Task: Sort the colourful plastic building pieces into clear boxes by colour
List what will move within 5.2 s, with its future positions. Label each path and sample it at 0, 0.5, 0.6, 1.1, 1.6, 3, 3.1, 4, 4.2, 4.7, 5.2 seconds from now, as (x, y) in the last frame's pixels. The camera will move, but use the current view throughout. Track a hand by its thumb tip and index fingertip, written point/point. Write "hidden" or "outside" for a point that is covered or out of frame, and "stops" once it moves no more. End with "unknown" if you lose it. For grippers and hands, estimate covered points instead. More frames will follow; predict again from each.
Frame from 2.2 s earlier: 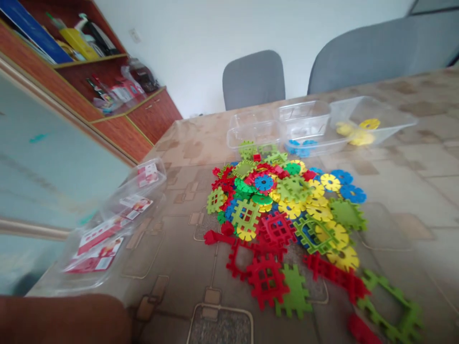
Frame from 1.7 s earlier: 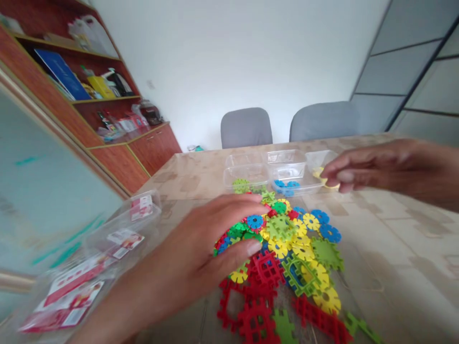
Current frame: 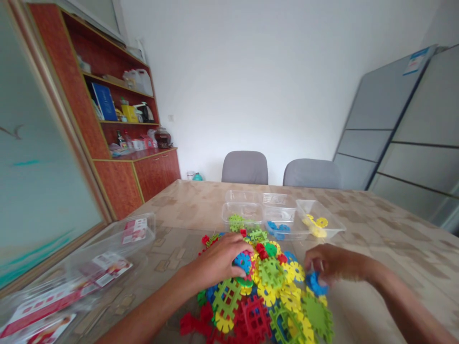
blue flower-shaped disc: (242, 263) (238, 251) (238, 248) (230, 248) (222, 248) (283, 213) (283, 223) hidden hidden hidden hidden
blue flower-shaped disc: (317, 284) (313, 287) (313, 276) (298, 255) (295, 266) (285, 216) (283, 225) hidden hidden hidden hidden
red square frame piece: hidden hidden hidden hidden hidden (257, 267) (257, 267) (257, 267) (257, 267) (268, 289) (270, 300)
left hand: (244, 281)/(252, 255) (241, 257)/(251, 248) (241, 253)/(249, 246) (233, 245)/(245, 250) (222, 255)/(230, 255) (235, 234)/(242, 218) (229, 231)/(237, 219) (225, 279)/(236, 262) (230, 274)/(234, 266) (233, 264)/(238, 259) (233, 276)/(243, 264)
right hand: (322, 280)/(311, 274) (316, 280)/(310, 275) (315, 271)/(306, 268) (298, 254)/(294, 256) (299, 265)/(297, 260) (287, 218)/(288, 220) (294, 216)/(292, 217) (284, 271)/(271, 265) (276, 281)/(259, 259) (290, 293)/(271, 284) (277, 279)/(265, 272)

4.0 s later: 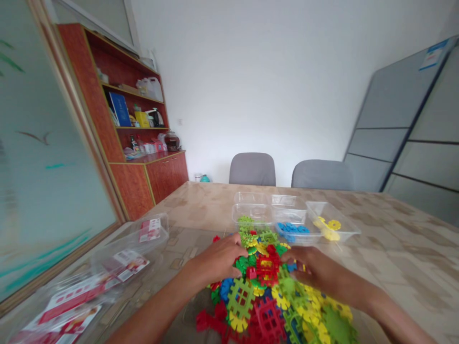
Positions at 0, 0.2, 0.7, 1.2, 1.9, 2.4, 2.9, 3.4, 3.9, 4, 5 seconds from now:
red square frame piece: (268, 269) (268, 269) (282, 290) (286, 302) stops
green flower-shaped disc: hidden hidden (252, 258) (252, 266) (250, 254) (255, 265) (254, 260) (247, 256) (238, 255) (239, 259) (243, 265)
left hand: (238, 279)/(248, 262) (242, 274)/(246, 266) (245, 264)/(250, 259) (245, 276)/(255, 265) (252, 262)/(256, 255) (252, 277)/(265, 260) (247, 266)/(262, 260) (242, 260)/(256, 255) (239, 257)/(249, 261) (243, 269)/(250, 262) (243, 277)/(252, 269)
right hand: (297, 272)/(284, 266) (289, 282)/(271, 259) (304, 294)/(284, 284) (291, 280)/(278, 273) (298, 284)/(289, 282) (299, 279)/(290, 279) (283, 269)/(277, 271) (273, 280)/(263, 276) (274, 265)/(273, 275) (276, 263)/(276, 273) (269, 280)/(265, 284)

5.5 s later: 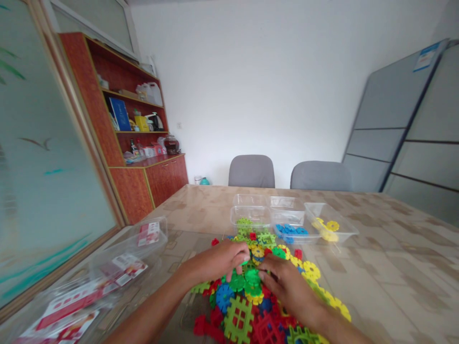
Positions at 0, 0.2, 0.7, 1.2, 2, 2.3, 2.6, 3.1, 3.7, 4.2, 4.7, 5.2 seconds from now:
red square frame piece: (284, 305) (284, 305) (284, 305) (284, 305) (284, 305) (284, 305) (284, 305) (284, 305) (284, 305) (284, 305) (286, 283) (290, 277)
green flower-shaped disc: (244, 258) (245, 254) (255, 261) (253, 256) (240, 206) (244, 191) (247, 211) stops
green flower-shaped disc: (253, 277) (260, 266) (261, 266) (265, 258) (245, 212) (245, 194) (254, 204) hidden hidden hidden hidden hidden
left hand: (248, 256)/(244, 267) (247, 256)/(245, 263) (258, 267)/(258, 257) (265, 271)/(261, 259) (242, 214)/(243, 211) (242, 196)/(240, 194) (245, 202)/(241, 202) (246, 210)/(243, 210) (248, 266)/(254, 261) outside/(250, 298) outside/(267, 337) outside/(279, 342)
right hand: (262, 275)/(263, 285) (268, 262)/(271, 276) (263, 259)/(264, 270) (267, 251)/(272, 267) (282, 239)/(286, 250) (282, 242)/(284, 251) (289, 234)/(291, 246) (298, 228)/(300, 239) (311, 288)/(299, 281) (286, 283)/(289, 292) (290, 287)/(285, 277) (289, 261)/(290, 274)

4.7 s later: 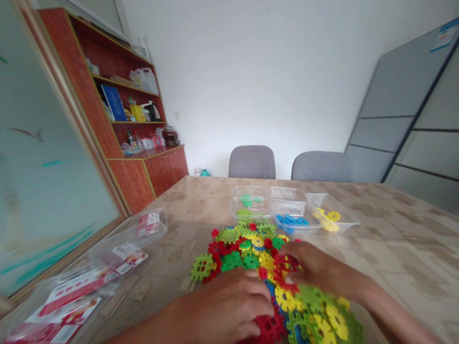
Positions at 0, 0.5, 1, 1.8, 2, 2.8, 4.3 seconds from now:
red square frame piece: (285, 271) (291, 266) (306, 286) hidden hidden hidden hidden
red square lattice piece: (268, 325) (268, 317) (271, 313) (254, 282) (254, 286) (273, 305) (246, 272)
long red toothed strip: hidden hidden hidden hidden hidden (318, 320) (299, 290)
left hand: (261, 336)/(266, 323) outside/(278, 327) (272, 338)/(264, 317) (254, 296)/(265, 262) (249, 314)/(266, 272) (277, 341)/(288, 292) (249, 290)/(253, 246)
right hand: (289, 276)/(285, 266) (290, 251)/(290, 263) (306, 276)/(311, 287) outside unknown

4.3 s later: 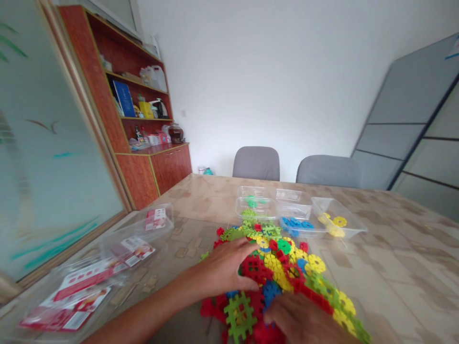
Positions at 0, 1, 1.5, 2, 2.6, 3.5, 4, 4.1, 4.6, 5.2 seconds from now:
red square lattice piece: (255, 271) (258, 265) (293, 194) (283, 202) stops
green flower-shaped disc: hidden hidden hidden hidden hidden hidden hidden hidden (240, 265) (238, 247)
left hand: (256, 290)/(259, 247) (241, 243)/(247, 231) (240, 237)/(246, 230) (233, 232)/(239, 221) (230, 234)/(237, 221) (235, 255)/(239, 257) (233, 276)/(243, 249) (232, 278)/(240, 256) (243, 285)/(250, 254) (244, 253)/(246, 250)

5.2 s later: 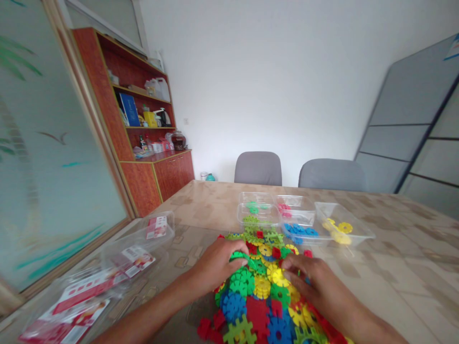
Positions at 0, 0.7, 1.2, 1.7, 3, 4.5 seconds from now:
green flower-shaped disc: (239, 256) (242, 281) (248, 269) (244, 276) (260, 300) (254, 203)
yellow flower-shaped disc: (280, 277) (282, 298) (276, 285) (276, 285) (278, 272) (305, 261)
left hand: (245, 263)/(247, 260) (240, 300)/(244, 274) (246, 274)/(239, 274) (245, 289)/(247, 281) (258, 310)/(262, 290) (254, 199)/(253, 200)
right hand: (291, 270)/(292, 283) (292, 305)/(289, 295) (285, 284)/(295, 292) (285, 284)/(293, 293) (288, 271)/(292, 284) (317, 263)/(316, 276)

